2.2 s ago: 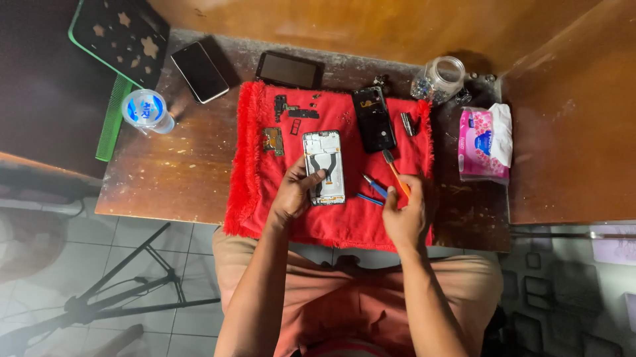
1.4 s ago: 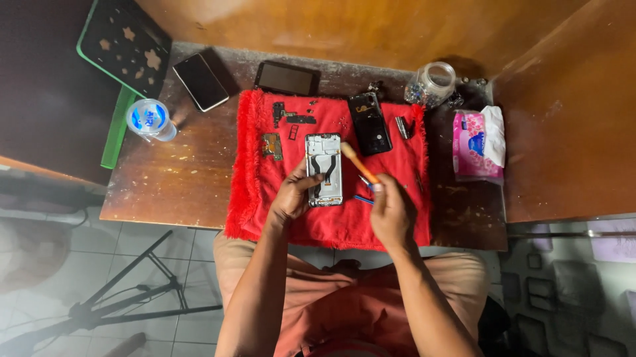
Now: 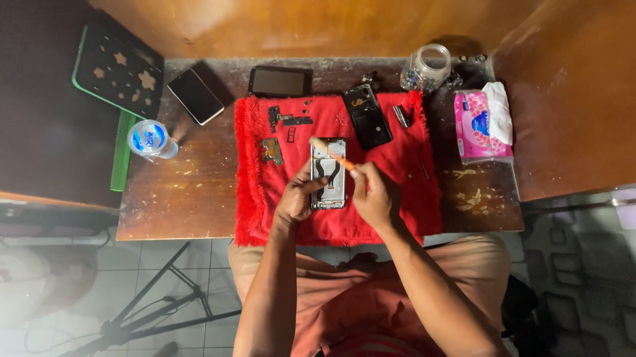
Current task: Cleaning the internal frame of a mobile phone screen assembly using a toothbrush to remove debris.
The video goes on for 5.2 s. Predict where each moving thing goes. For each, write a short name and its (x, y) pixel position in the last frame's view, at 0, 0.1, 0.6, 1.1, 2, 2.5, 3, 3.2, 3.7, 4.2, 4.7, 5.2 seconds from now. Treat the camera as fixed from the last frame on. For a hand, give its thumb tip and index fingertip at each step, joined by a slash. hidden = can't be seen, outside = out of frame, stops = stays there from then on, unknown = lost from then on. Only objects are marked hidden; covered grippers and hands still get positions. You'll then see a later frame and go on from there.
orange toothbrush: (341, 160) (338, 165) (337, 167) (334, 168) (342, 158) (343, 153) (344, 153) (348, 154) (351, 158) (357, 159) (356, 162) (361, 157)
right hand: (353, 172)/(353, 175) (353, 175)/(350, 179) (351, 176)/(350, 178) (350, 176)/(348, 177) (363, 168)/(358, 169) (361, 166)/(360, 165) (355, 166)/(355, 168) (358, 165)/(357, 169) (364, 173)/(363, 175) (370, 174)/(371, 177) (370, 174)/(370, 176) (375, 170)/(374, 171)

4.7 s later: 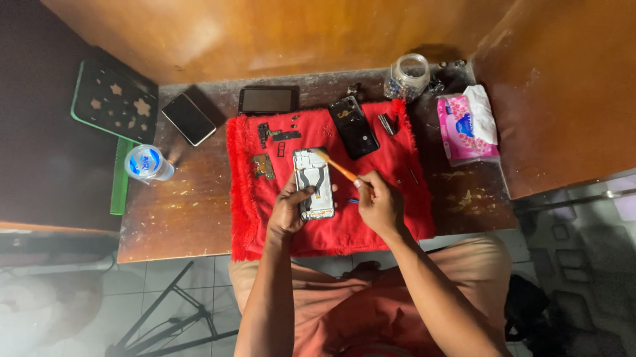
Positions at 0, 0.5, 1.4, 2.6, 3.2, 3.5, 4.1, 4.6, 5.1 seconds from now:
orange toothbrush: (344, 172) (348, 167) (354, 172) (348, 182) (358, 176) (351, 172) (347, 195) (351, 198) (346, 208)
right hand: (358, 182)/(358, 184) (363, 178)/(361, 180) (370, 183)/(370, 185) (366, 190)/(365, 193) (372, 183)/(370, 185) (368, 183)/(366, 186) (364, 202)/(362, 203) (369, 207)/(367, 209) (364, 216)/(361, 220)

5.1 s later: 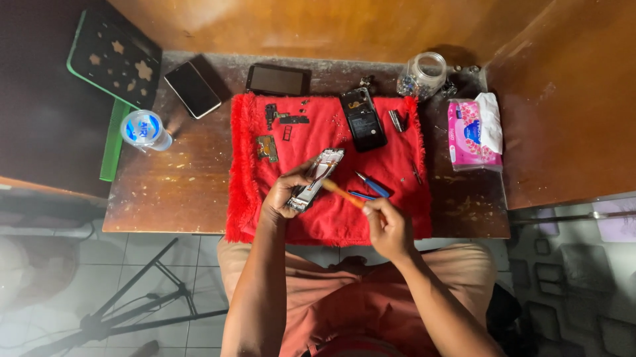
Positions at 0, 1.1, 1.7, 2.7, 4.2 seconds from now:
orange toothbrush: (351, 199) (359, 199) (351, 207) (350, 193) (365, 188)
left hand: (311, 183)/(317, 161) (316, 183)/(315, 159) (315, 182)/(313, 158) (309, 167)/(313, 157) (322, 189)/(320, 163)
right hand: (369, 208)/(365, 212) (383, 209)/(376, 209) (369, 214)/(365, 216) (367, 204)/(363, 205) (383, 199)/(381, 202)

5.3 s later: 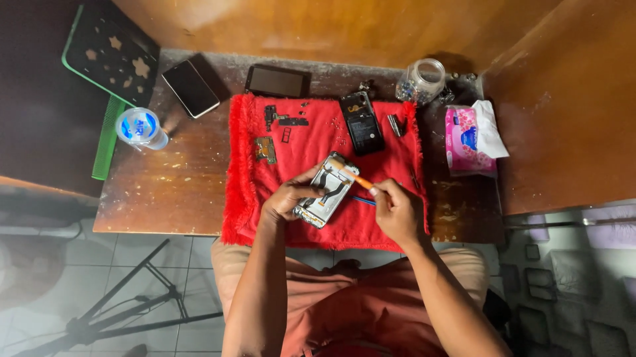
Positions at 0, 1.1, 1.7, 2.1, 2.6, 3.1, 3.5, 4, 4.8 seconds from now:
orange toothbrush: (360, 180) (356, 185) (363, 181) (362, 175) (364, 178) (368, 182) (368, 185) (375, 179) (363, 179)
right hand: (375, 190)/(372, 192) (375, 195)/(371, 195) (378, 190)/(375, 192) (377, 185)/(374, 188) (374, 186)/(373, 188) (382, 190)/(381, 193) (384, 194)/(382, 197) (391, 190)/(388, 193) (377, 187)/(374, 189)

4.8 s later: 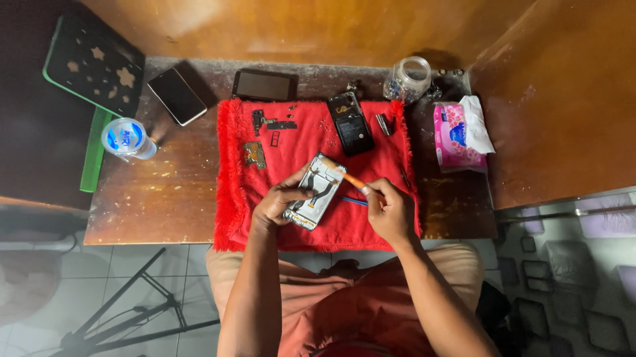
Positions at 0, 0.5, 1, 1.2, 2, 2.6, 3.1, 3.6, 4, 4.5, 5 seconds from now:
silver phone screen frame: (315, 191) (315, 193) (316, 193) (316, 193) (315, 192) (310, 188) (307, 179) stops
orange toothbrush: (353, 180) (348, 181) (340, 183) (339, 184) (348, 186) (366, 187) (355, 193) (345, 195) (347, 201) (340, 205) (341, 212)
left hand: (311, 198)/(310, 169) (312, 199)/(310, 170) (311, 197)/(311, 172) (311, 197)/(310, 173) (311, 197)/(308, 169) (306, 195)/(302, 169) (305, 185)/(299, 156) stops
right hand: (366, 188)/(364, 190) (362, 189)/(359, 191) (358, 190)/(354, 193) (357, 192)/(354, 195) (370, 191)/(368, 194) (381, 195)/(377, 199) (371, 203)/(369, 205) (367, 202)/(363, 206) (363, 207)/(360, 210) (359, 209)/(356, 212) (362, 216)/(360, 220)

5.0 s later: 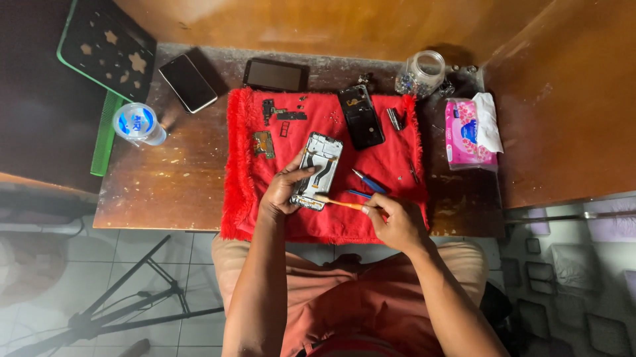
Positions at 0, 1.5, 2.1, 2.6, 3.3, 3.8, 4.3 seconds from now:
silver phone screen frame: (316, 172) (314, 158) stops
orange toothbrush: (349, 205) (354, 199) (350, 174) (350, 189) (341, 189) (347, 195) (345, 197)
left hand: (312, 174)/(308, 151) (307, 160)/(307, 144) (311, 155)/(315, 138) (304, 158)/(306, 143) stops
right hand: (369, 210)/(368, 214) (370, 208)/(367, 213) (364, 188)/(362, 191) (364, 203)/(363, 208) (355, 201)/(355, 206) (362, 207)/(361, 211) (360, 210)/(360, 213)

